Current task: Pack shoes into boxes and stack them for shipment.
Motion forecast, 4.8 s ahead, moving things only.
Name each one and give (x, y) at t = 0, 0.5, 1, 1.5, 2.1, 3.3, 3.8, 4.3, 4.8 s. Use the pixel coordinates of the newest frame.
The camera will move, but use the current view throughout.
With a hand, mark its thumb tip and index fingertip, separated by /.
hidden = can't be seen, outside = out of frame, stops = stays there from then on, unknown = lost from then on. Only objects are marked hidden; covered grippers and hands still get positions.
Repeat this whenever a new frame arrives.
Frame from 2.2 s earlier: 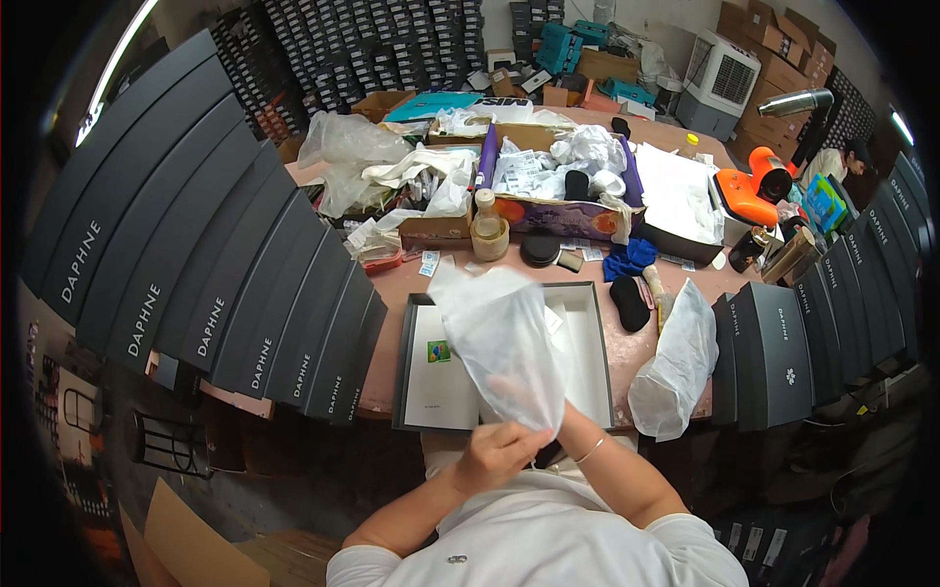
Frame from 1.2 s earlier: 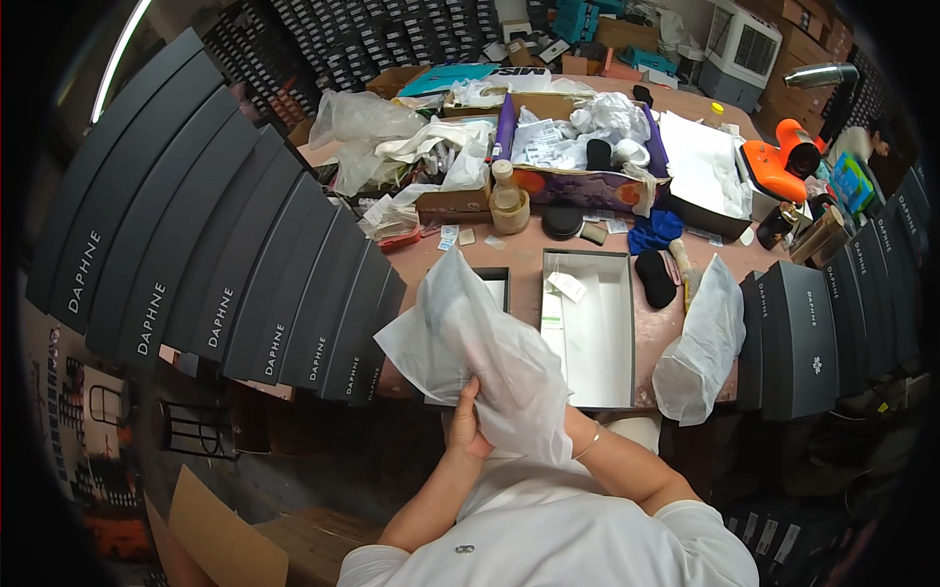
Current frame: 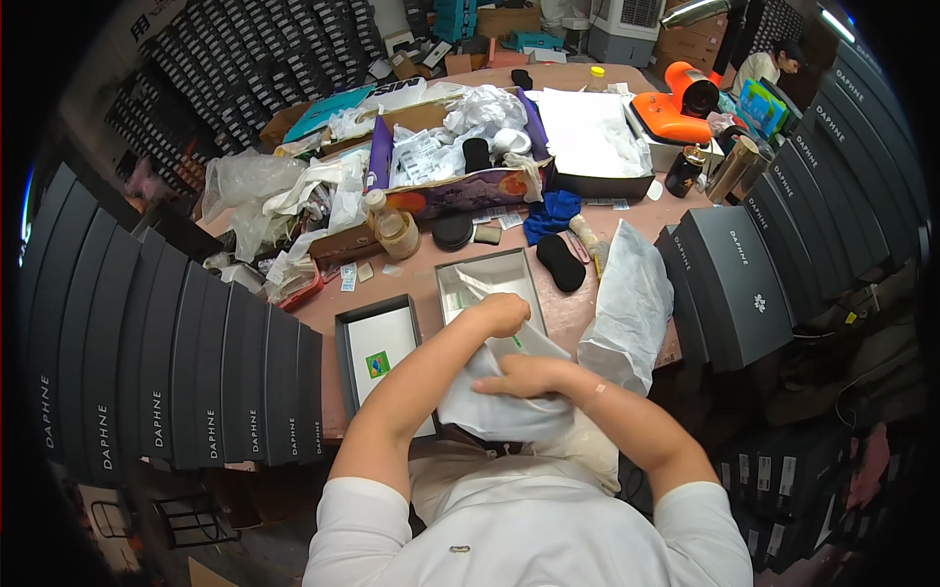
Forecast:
shoe in white dust bag: (499, 390) (499, 374) (471, 388) (471, 388) (471, 388) hidden hidden hidden hidden
shoe in white dust bag: (629, 311) (630, 306) (604, 325) (513, 317) (503, 314) hidden hidden hidden hidden
gray shoebox base: (492, 301) (492, 301) (492, 301) (492, 301) (492, 301) (498, 358) (486, 356) (499, 373) (708, 292)
gray DAPHNE shoebox lid: (382, 367) (382, 367) (382, 367) (382, 367) (356, 372) (490, 345) (485, 348) (498, 367) (719, 282)
left hand: (512, 325)/(517, 324) (497, 360)/(515, 337) (599, 341)/(625, 347) (493, 302)/(479, 282) (411, 401)/(402, 389) (437, 364)/(438, 381) (405, 284)/(420, 283) (426, 333)/(434, 329) (602, 362)/(605, 315)
right hand: (478, 390)/(495, 381) (613, 351)/(607, 324) (596, 403)/(571, 396) (530, 385)/(530, 336) (505, 353)/(501, 304) (501, 313)/(519, 315) (503, 321)/(516, 323) (516, 339)/(518, 334) (765, 253)/(758, 233)

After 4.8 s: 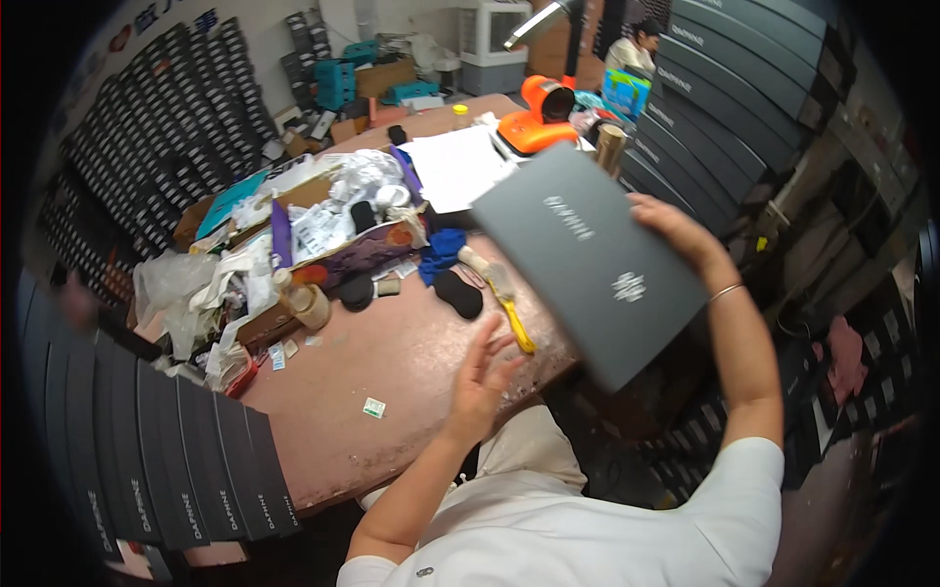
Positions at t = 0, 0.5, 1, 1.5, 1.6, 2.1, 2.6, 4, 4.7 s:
gray shoebox base: (590, 274) (596, 269) (603, 263) (609, 257) stops
gray DAPHNE shoebox lid: (595, 261) (615, 249) (635, 237) (653, 225) stops
gray shoebox base: (58, 430) (58, 430) hidden (360, 400) (401, 403) (422, 387) (404, 390) stops
gray DAPHNE shoebox lid: hidden hidden hidden (351, 362) (395, 372) (426, 378) (320, 451) (319, 443) (319, 443)
black pointed high-heel shoe: hidden hidden hidden hidden hidden hidden hidden (354, 398) (434, 380)
white dust bag: hidden hidden hidden hidden hidden hidden (407, 378) (347, 404) (351, 416)
left hand: (497, 364)/(491, 325) (410, 439)/(407, 425) (419, 437)/(411, 417) (272, 436)/(301, 389) (348, 416)/(370, 403) (372, 435)/(388, 416) (307, 465)/(275, 437) (358, 452)/(386, 438) (274, 453)/(291, 456)
right hand: (632, 220)/(627, 206) (443, 235)/(372, 179) unknown

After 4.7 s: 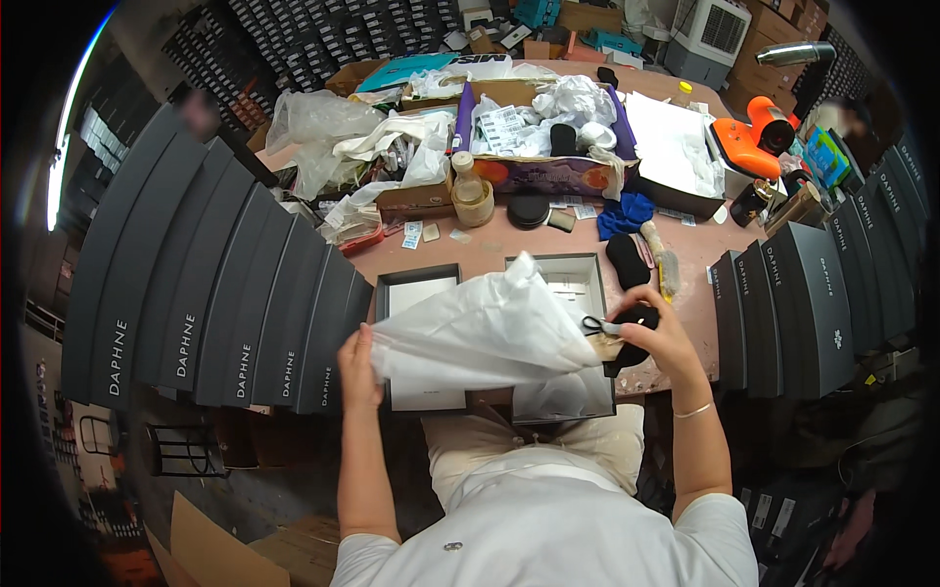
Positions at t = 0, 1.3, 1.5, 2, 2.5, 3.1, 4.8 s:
black pointed high-heel shoe: (595, 340) (476, 360) (499, 362) (482, 358) (484, 373) (493, 397) (495, 383)
white dust bag: (485, 335) (389, 315) stops
crumpled white paper wad: hidden (561, 306) (577, 283) stops
white toe insert: hidden (467, 344) (487, 344) (571, 317) (588, 319) (588, 319) (583, 313)
left hand: (371, 333)/(387, 343) (437, 350)/(479, 348) (455, 350)/(498, 340) (439, 348)/(482, 343) (447, 342)/(470, 331) (463, 343)/(474, 329) (456, 366)/(501, 366)
right hand: (611, 339)/(613, 306) (561, 334)/(566, 313) (508, 359)/(504, 345) (554, 338)/(560, 310) (447, 384)/(471, 369) (449, 421)/(464, 384) (574, 298)/(574, 300)

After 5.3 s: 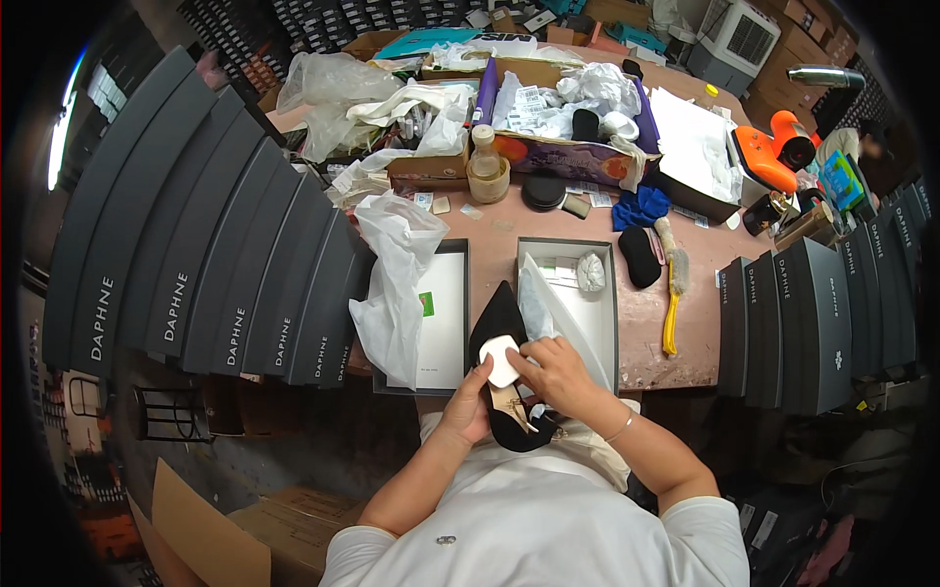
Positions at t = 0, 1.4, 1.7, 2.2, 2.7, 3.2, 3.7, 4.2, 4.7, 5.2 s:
black pointed high-heel shoe: (507, 367) (513, 351) (500, 352) (479, 355) (484, 357) (483, 354) (497, 366) (434, 296) stops
black pointed high-heel shoe: hidden hidden hidden hidden hidden hidden hidden hidden (513, 358) (492, 303)
white dust bag: (551, 354) (551, 354) (551, 354) (551, 354) (551, 354) (551, 354) (546, 349) (542, 346) (534, 365) (520, 299)
crumpled white paper wad: (590, 273) (590, 273) (590, 273) (591, 267) (589, 278) (572, 270) (493, 341) (415, 284) stops
white toe insert: (499, 361) (502, 343) (492, 344) (475, 339) (481, 340) (482, 337) hidden hidden hidden hidden
left hand: (484, 353)/(509, 347) (505, 365)/(508, 343) (494, 359)/(507, 350) (475, 351)/(494, 352) (474, 354)/(497, 349) (469, 342)/(493, 345) (472, 354)/(490, 350) (453, 330)/(432, 297) (474, 311)/(485, 301) (405, 295)/(415, 287)
right hand: (524, 374)/(510, 354) (520, 365)/(508, 343) (529, 338)/(528, 324) (593, 264)/(592, 260) (589, 288)/(588, 284) (579, 288)/(580, 256) (490, 354)/(503, 334) (535, 357)/(545, 344) (552, 367)/(547, 360) (586, 341)/(602, 306)

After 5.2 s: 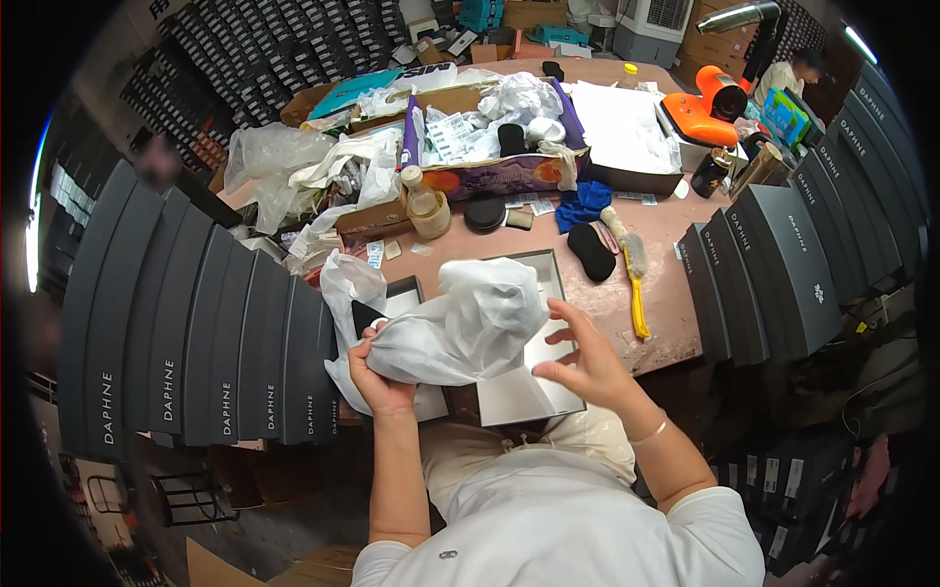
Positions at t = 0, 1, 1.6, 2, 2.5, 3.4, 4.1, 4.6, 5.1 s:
black pointed high-heel shoe: (448, 335) (497, 362) (613, 295) (496, 372) (456, 375) (474, 377) (481, 402) (492, 419) (490, 403)
white dust bag: (458, 326) (531, 381) (500, 339) stops
crumpled white paper wad: hidden hidden (601, 276) (487, 353) (507, 344) (531, 332) (531, 332) (537, 327) (529, 330)
white toe insert: hidden hidden hidden hidden (447, 359) (525, 323) hidden hidden hidden
left hand: (367, 345)/(374, 336) (463, 380)/(466, 364) (534, 393)/(540, 378) (454, 353)/(514, 355) (408, 363)/(461, 356) (438, 384)/(472, 365) (448, 352)/(452, 342) (463, 373)/(467, 338) (460, 369)/(495, 348)
right hand: (539, 349)/(548, 312) (633, 380)/(586, 335) (629, 369)/(649, 337) (513, 369)/(504, 343) (509, 335)/(511, 322) (442, 399)/(461, 374) (438, 401)/(450, 394) (533, 341)/(532, 319) (531, 332)/(524, 312)

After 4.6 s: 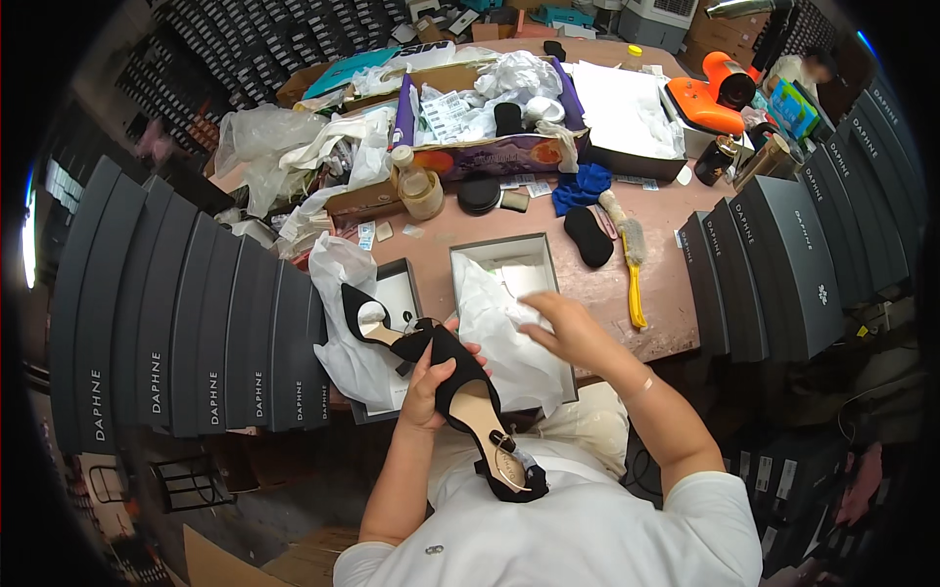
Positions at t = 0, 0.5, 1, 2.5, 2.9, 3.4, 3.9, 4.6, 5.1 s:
black pointed high-heel shoe: (379, 324) (379, 324) (379, 324) (379, 324) (379, 324) (386, 328) (429, 357) (441, 361) (394, 354)
black pointed high-heel shoe: (479, 411) (478, 395) (476, 395) (467, 373) (485, 384) (501, 336) (500, 319) (500, 319) (514, 331)
crumpled white paper wad: (372, 313) (372, 313) (372, 313) (372, 313) (372, 313) (376, 317) (425, 338) (434, 340) (388, 339)
crumpled white paper wad: (529, 314) (520, 317) hidden (468, 370) (480, 361) (495, 318) stops
white toe insert: hidden hidden (518, 285) (458, 352) hidden hidden hidden hidden hidden
left hand: (450, 363)/(456, 325) (447, 359)/(484, 336) (437, 353)/(479, 348) (429, 363)/(481, 354) (457, 374)/(514, 381) (383, 334)/(388, 333) (434, 376)/(423, 353) (442, 375)/(440, 359) (385, 389)/(380, 373)
right hand: (524, 329)/(523, 306) (522, 319)/(515, 298) (520, 300)/(515, 278) (487, 382)/(476, 368) (477, 371)/(478, 303) (501, 318)/(500, 283) (428, 350)/(432, 330) (439, 352)/(430, 327) (521, 343)/(511, 333)

